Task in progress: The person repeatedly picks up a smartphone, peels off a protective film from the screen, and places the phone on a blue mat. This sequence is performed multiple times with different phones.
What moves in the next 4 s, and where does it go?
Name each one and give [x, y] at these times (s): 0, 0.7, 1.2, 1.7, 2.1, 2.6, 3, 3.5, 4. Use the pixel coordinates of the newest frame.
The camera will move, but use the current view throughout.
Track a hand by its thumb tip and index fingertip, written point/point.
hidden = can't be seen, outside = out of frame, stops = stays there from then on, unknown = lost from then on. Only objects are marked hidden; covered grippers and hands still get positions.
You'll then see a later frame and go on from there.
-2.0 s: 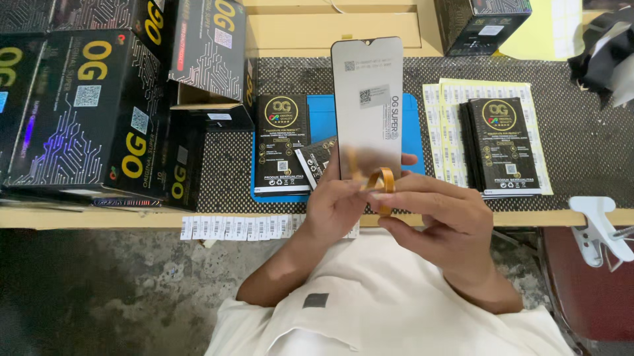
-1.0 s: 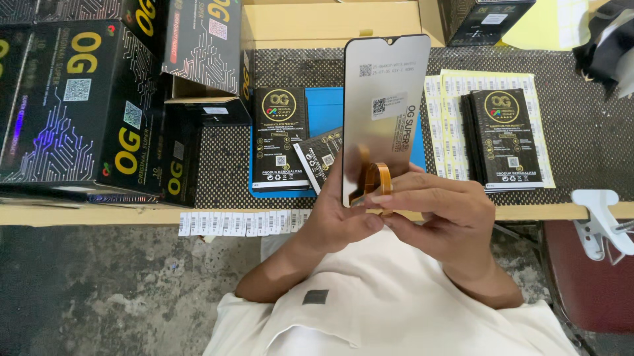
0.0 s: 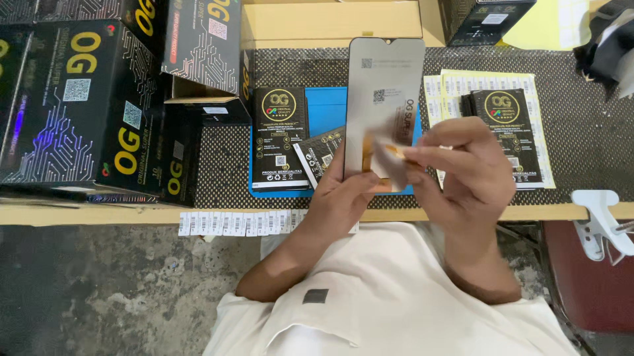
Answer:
smartphone screen with orange flex cable: [382, 116] [355, 100] [384, 112] [421, 164] [433, 173] [399, 127] [407, 122] [409, 133] [404, 142]
left hand: [376, 181]/[372, 135] [359, 165]/[356, 129] [377, 178]/[384, 134] [391, 221]/[415, 175] [397, 228]/[417, 191] [385, 188]/[387, 153] [417, 213]/[400, 130] [413, 209]/[432, 188] [423, 232]/[428, 229]
right hand: [414, 170]/[414, 154] [368, 186]/[402, 124] [397, 210]/[385, 188] [474, 147]/[453, 131] [491, 159]/[431, 91] [448, 126]/[469, 60] [410, 130]/[417, 76] [422, 134]/[386, 86] [410, 156]/[383, 88]

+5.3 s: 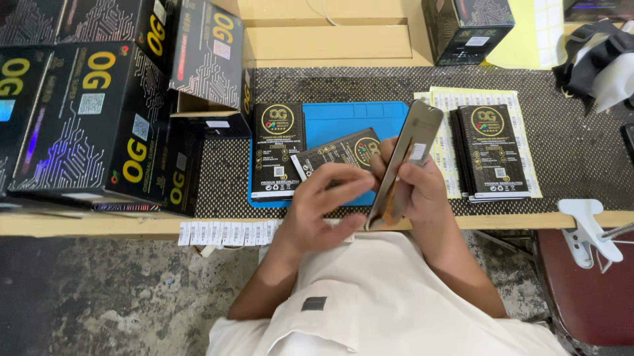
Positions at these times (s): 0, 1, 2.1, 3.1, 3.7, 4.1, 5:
smartphone screen with orange flex cable: [404, 163] [385, 141] [394, 144] [396, 171] [386, 167] [387, 168] [376, 165]
clear printed protective film: hidden [385, 141] [402, 219] [397, 193] [389, 221] [392, 220] [368, 210]
left hand: [370, 224]/[375, 188] [336, 190]/[343, 184] [345, 201]/[348, 190] [336, 199]/[335, 170] [326, 202]/[322, 171] [328, 205]/[324, 173] [320, 187]/[319, 161]
right hand: [400, 177]/[395, 160] [458, 131]/[460, 122] [481, 226]/[477, 230] [469, 208]/[466, 207] [455, 218]/[451, 218] [452, 215]/[447, 216] [439, 216]/[436, 215]

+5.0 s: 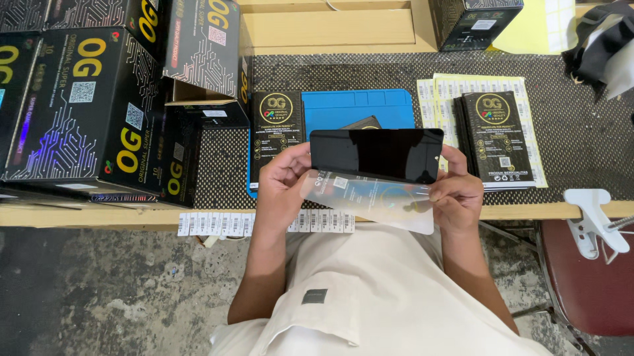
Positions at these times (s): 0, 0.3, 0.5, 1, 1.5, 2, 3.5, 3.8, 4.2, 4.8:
smartphone screen with orange flex cable: [376, 154] [374, 153] [373, 154] [375, 158] [375, 164] [377, 169] [386, 197] [392, 199] [393, 210] [384, 160]
clear printed protective film: [369, 200] [369, 199] [373, 167] [375, 158] [375, 164] [377, 171] [386, 177] [392, 175] [400, 191] [384, 160]
left hand: [319, 176]/[318, 150] [317, 177]/[315, 152] [316, 180]/[318, 155] [320, 181]/[323, 156] [316, 183]/[322, 156] [321, 188]/[328, 162] [322, 188]/[338, 180] [330, 194]/[347, 190] [340, 196]/[355, 201] [328, 179]/[345, 166]
right hand: [440, 206]/[437, 205] [439, 200]/[437, 200] [438, 184]/[438, 186] [449, 178]/[450, 177] [440, 185]/[443, 185] [441, 189]/[438, 188] [458, 168]/[459, 170] [468, 152]/[467, 150] [485, 186]/[483, 186] [456, 215]/[465, 192]

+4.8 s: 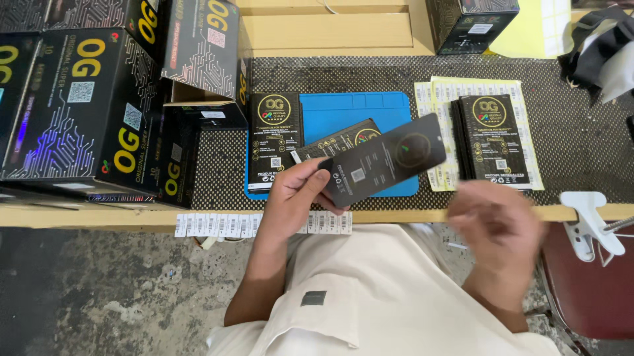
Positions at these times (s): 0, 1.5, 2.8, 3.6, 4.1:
smartphone screen with orange flex cable: [382, 161] [390, 132] [389, 131] [378, 133] [362, 132]
clear printed protective film: [382, 161] [390, 132] [389, 131] [365, 167] [362, 132]
left hand: [327, 180]/[344, 167] [351, 191]/[348, 176] [350, 188]/[345, 176] [351, 188]/[341, 177] [345, 185]/[341, 171]
right hand: [455, 216]/[463, 194] [424, 137]/[418, 162] [444, 85]/[443, 86] [414, 191]/[420, 179] [416, 146]/[411, 166]

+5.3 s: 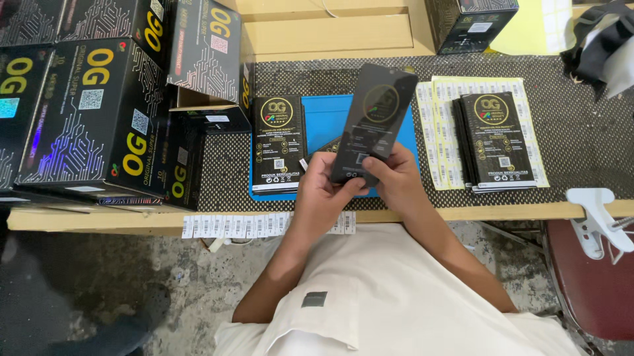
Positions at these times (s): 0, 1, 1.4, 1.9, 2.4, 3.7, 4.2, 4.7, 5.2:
smartphone screen with orange flex cable: [373, 126] [373, 133] [364, 160] [354, 165] [344, 135] [360, 144] [364, 149] [358, 149] [340, 152]
clear printed protective film: [373, 126] [373, 133] [364, 160] [354, 165] hidden hidden hidden hidden hidden
small white barcode sticker: hidden hidden hidden hidden hidden [358, 176] [350, 176] [347, 167] [328, 169]
left hand: [361, 184]/[351, 170] [356, 192]/[347, 176] [358, 168]/[343, 124] [327, 136]/[340, 114] [353, 184]/[344, 132] [343, 220]/[358, 177] [349, 223]/[366, 186] [348, 221]/[362, 173] [345, 222]/[361, 172]
right hand: [373, 163]/[365, 151] [387, 168]/[366, 157] [375, 187]/[365, 174] [372, 190]/[360, 182] [344, 202]/[352, 155] [360, 188]/[364, 172] [348, 178]/[354, 170] [363, 166]/[400, 143] [378, 175]/[446, 111]

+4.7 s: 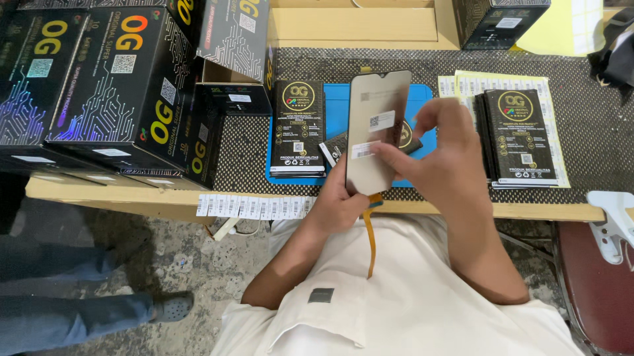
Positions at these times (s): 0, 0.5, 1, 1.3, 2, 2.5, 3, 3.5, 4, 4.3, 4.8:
smartphone screen with orange flex cable: [377, 133] [362, 130] [390, 131] [448, 136] [519, 137] [560, 143] [555, 143] [471, 132] hidden hidden hidden
clear printed protective film: hidden hidden hidden [448, 136] [519, 137] [560, 143] [555, 143] hidden hidden hidden hidden
black OG packaging sleeve: [338, 150] [338, 150] [338, 150] [338, 150] [387, 142] [397, 153] [399, 168] [427, 162] [428, 137] [548, 124] [523, 131]
black OG packaging sleeve: [298, 128] [298, 128] [298, 128] [298, 128] [298, 128] [298, 128] [298, 128] [298, 128] [298, 128] [295, 125] [279, 131]
small white barcode sticker: [366, 149] [349, 148] hidden hidden hidden hidden hidden hidden hidden hidden hidden
left hand: [362, 206]/[379, 157] [365, 200]/[380, 154] [386, 185]/[388, 130] [428, 186]/[434, 140] [391, 170]/[387, 108] [421, 188]/[399, 113] [411, 198]/[415, 137] [428, 196]/[417, 118] [376, 169]/[348, 111] [284, 155]/[266, 133] [258, 159]/[250, 137]
right hand: [384, 147]/[423, 125] [398, 157]/[474, 93] [487, 201]/[429, 130] [428, 163]/[431, 145] [508, 161]/[525, 137] [548, 170]/[569, 138] [534, 173]/[550, 155] [468, 170]/[464, 138] [445, 182]/[457, 154] [557, 149]/[569, 135] [535, 152]/[570, 133]

